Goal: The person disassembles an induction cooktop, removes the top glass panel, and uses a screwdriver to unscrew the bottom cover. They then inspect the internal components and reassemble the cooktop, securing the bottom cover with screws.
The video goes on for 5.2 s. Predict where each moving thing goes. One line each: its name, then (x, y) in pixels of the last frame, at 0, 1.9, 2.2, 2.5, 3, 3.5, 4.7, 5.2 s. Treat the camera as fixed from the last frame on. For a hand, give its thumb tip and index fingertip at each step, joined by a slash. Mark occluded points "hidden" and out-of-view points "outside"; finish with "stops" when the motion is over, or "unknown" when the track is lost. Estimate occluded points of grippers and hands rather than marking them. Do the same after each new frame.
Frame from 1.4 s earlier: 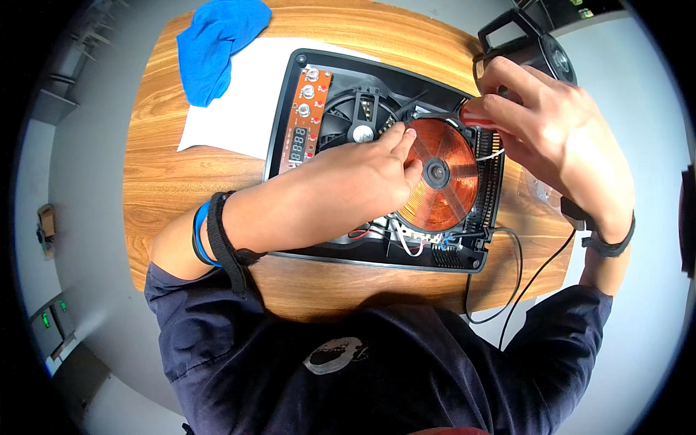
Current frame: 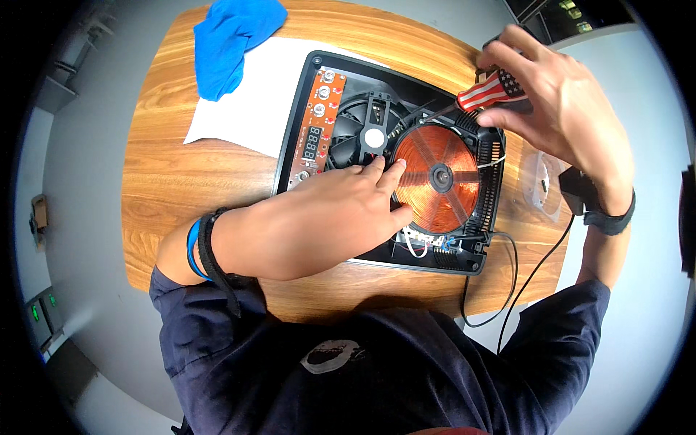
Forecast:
red and white handled screwdriver: (478, 97) (474, 121) (481, 116) (483, 116) (526, 130) (534, 174) (503, 168) (505, 162)
left hand: (364, 217)/(401, 196) (394, 175)/(411, 126) (406, 164)/(416, 120) (409, 158)/(413, 120) (395, 153)/(415, 120) (387, 148)/(415, 117) (315, 189)/(350, 144) (306, 202)/(344, 149)
right hand: (491, 101)/(497, 68) (513, 143)/(503, 132) (511, 131)/(499, 107) (512, 130)/(504, 106) (546, 155)/(555, 142) (542, 195)/(552, 189) (500, 194)/(501, 180) (497, 188)/(504, 178)

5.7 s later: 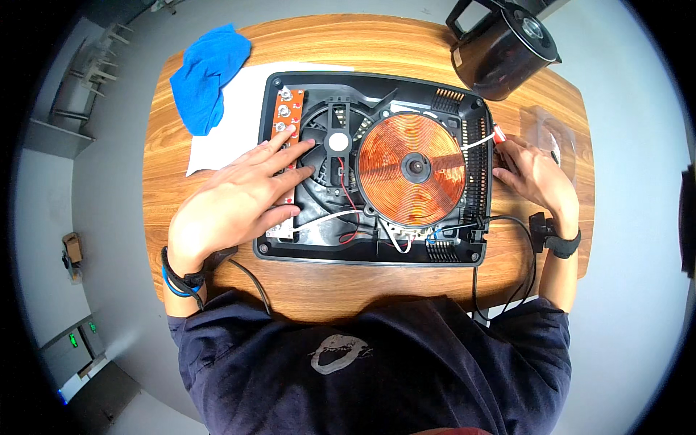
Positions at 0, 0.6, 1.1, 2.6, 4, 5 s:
red and white handled screwdriver: (500, 137) (497, 136) (498, 136) (492, 123) stops
black glass cooktop top panel: hidden hidden hidden hidden (492, 129) (494, 154)
left hand: (288, 213)/(304, 170) (284, 217)/(301, 173) (286, 219)/(302, 177) (269, 176)/(278, 108) (273, 169)/(250, 122) (277, 165)/(253, 114)
right hand: (497, 170)/(504, 152) (498, 178)/(500, 147) (499, 178)/(500, 145) (484, 171)/(481, 126) (474, 164)/(464, 145) (474, 99)/(472, 87)

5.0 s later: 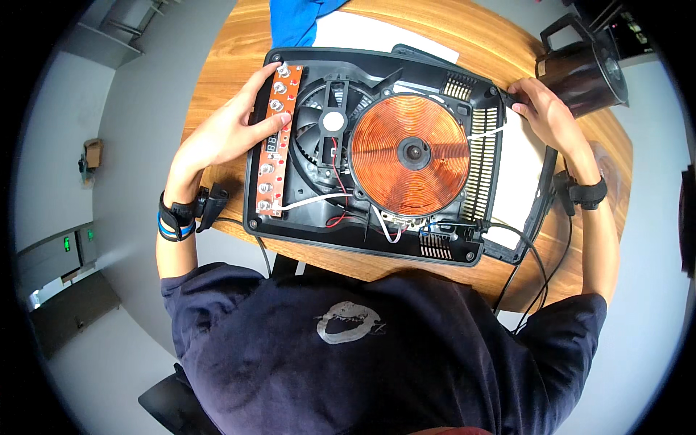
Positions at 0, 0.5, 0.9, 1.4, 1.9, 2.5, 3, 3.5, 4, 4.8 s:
black cooktop base with copper coil and fan: (375, 152) (378, 153) (375, 154) (377, 152) (363, 137) (364, 149) (374, 153) (377, 156) (377, 202) (377, 202)
black glass cooktop top panel: (520, 169) (516, 169) (512, 162) (514, 164) (499, 152) (533, 136) (572, 112) (559, 63) (421, 4) (401, 83)
left hand: (286, 118)/(277, 65) (280, 122)/(270, 68) (272, 131)/(265, 76) (268, 129)/(260, 75) (254, 128)/(246, 82) (261, 129)/(256, 80) (270, 124)/(264, 75) (276, 116)/(271, 73) (237, 8)/outside (229, 90)/(243, 57)
right hand: (515, 105)/(517, 92) (531, 107)/(536, 103) (530, 102)/(535, 103) (527, 95)/(533, 99) (544, 109)/(548, 113) (605, 120)/(606, 115) (652, 126)/(657, 120) unknown

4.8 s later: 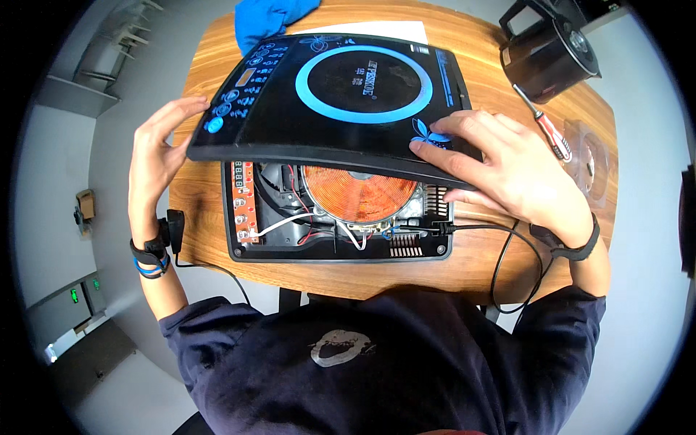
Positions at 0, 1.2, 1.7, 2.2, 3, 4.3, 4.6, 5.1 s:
black glass cooktop top panel: (337, 96) (356, 106) (356, 106) (356, 105) (350, 99) (362, 88) (362, 86) (347, 115)
left hand: (199, 131)/(205, 101) (252, 181)/(305, 114) unknown
right hand: (458, 179)/(422, 143) (462, 239)/(455, 223) (473, 235)/(455, 227) (450, 235)/(455, 216) (455, 232)/(453, 217) (474, 152)/(468, 145) (476, 155)/(470, 145) (478, 191)/(481, 183)

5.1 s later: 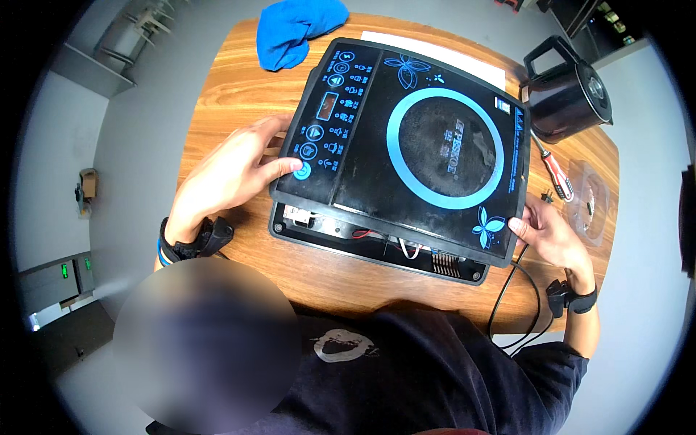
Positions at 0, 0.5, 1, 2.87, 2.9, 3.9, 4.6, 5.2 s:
black cooktop base with copper coil and fan: (378, 241) (378, 241) (378, 241) hidden hidden hidden (436, 53) (454, 64)
black glass cooktop top panel: (411, 144) (414, 148) (413, 152) (419, 145) (419, 144) (418, 144) (422, 142) (448, 111)
left hand: (299, 163)/(297, 123) (293, 179)/(293, 130) (305, 178)/(291, 155) (313, 174)/(306, 140) (315, 173)/(306, 142) (336, 109)/(340, 51) (338, 83)/(340, 71) (306, 103)/(293, 52)
right hand: (506, 222)/(507, 216) (507, 231)/(518, 231) (505, 228)/(516, 227) (513, 215)/(522, 205) (512, 215)/(521, 206) (504, 222)/(508, 134) (515, 137)/(515, 107) (560, 162)/(592, 107)

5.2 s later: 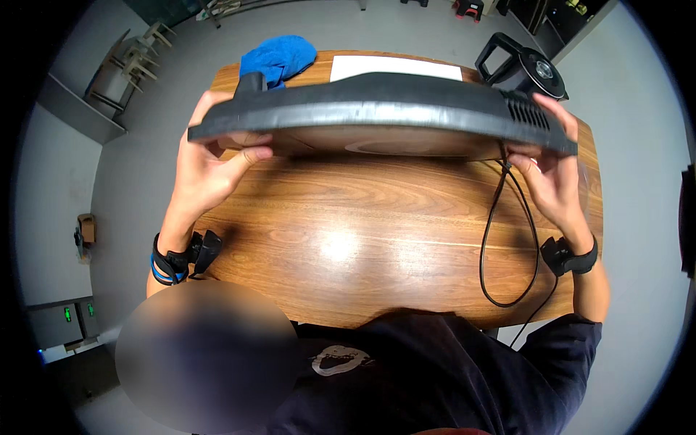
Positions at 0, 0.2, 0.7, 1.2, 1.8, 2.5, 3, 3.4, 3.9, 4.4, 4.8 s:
black cooktop base with copper coil and fan: (383, 91) (381, 151) (375, 186) (375, 188) (374, 184) (374, 185) (383, 185) stops
black glass cooktop top panel: (381, 137) (380, 195) hidden hidden hidden hidden hidden hidden hidden hidden hidden
small screw: hidden hidden hidden hidden hidden hidden hidden hidden hidden (542, 194) (534, 207)
left hand: (264, 150)/(247, 108) (271, 170)/(247, 147) (274, 210)/(285, 201) (277, 213)/(290, 206) (275, 207)/(285, 206) (294, 224)/(314, 148) (294, 231)/(312, 155) (287, 205)/(306, 152) (296, 168)/(298, 135) stops
right hand: (508, 158)/(530, 96) (499, 191)/(528, 149) (464, 226)/(437, 241) (463, 229)/(432, 242) (460, 234)/(427, 232) (448, 246)/(430, 182) (503, 168)/(508, 167) (559, 197)/(564, 189) (555, 200)/(555, 196) (542, 194)/(549, 192) (528, 216)/(533, 202)

